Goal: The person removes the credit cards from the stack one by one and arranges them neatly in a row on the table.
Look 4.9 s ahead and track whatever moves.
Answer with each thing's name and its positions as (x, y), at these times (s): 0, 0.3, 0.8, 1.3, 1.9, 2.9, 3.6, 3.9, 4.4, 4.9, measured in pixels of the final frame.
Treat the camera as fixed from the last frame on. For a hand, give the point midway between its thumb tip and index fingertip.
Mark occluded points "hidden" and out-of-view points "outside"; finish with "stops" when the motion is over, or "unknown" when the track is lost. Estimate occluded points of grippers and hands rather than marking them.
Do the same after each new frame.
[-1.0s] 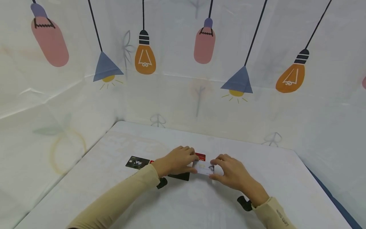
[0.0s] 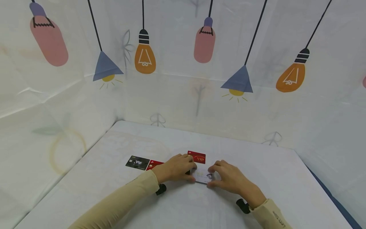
left hand: (196, 178) (196, 179) (196, 179) (195, 178) (195, 170) (189, 156) stops
right hand: (209, 182) (209, 182) (209, 183) (209, 183) (209, 178) (206, 164) (204, 161) stops

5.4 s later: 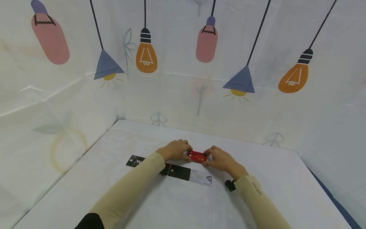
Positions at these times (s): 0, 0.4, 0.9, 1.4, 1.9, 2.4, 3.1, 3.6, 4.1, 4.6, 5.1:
red VIP card: (198, 157) (198, 156) (202, 157) (207, 159) (213, 163) (220, 167) (224, 176) (223, 180) (223, 182) stops
left hand: (192, 158) (193, 158) (196, 158) (201, 160) (207, 164) (215, 169) (219, 178) (218, 182) stops
right hand: (204, 161) (205, 161) (207, 162) (214, 164) (220, 169) (228, 173) (232, 181) (231, 185) (231, 188) stops

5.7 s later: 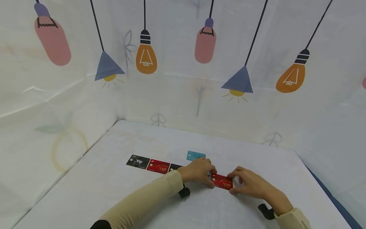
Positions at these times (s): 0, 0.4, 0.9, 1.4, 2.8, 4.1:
left hand: (217, 183) (217, 176) (203, 156) (193, 154) (192, 158) (192, 157)
right hand: (229, 188) (231, 178) (222, 162) (208, 158) (203, 161) (202, 161)

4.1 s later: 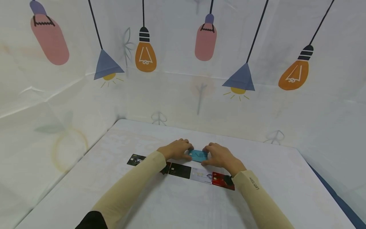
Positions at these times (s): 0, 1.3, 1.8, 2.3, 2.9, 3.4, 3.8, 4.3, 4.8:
light blue VIP card: (198, 156) (211, 156) (217, 159) (217, 160) (222, 163) (233, 168) (237, 172) (244, 180) (247, 184)
left hand: (193, 156) (205, 158) (211, 161) (212, 162) (217, 164) (228, 169) (232, 173) (239, 181) (242, 186)
right hand: (203, 160) (216, 160) (223, 164) (224, 165) (229, 167) (240, 172) (245, 176) (252, 184) (255, 189)

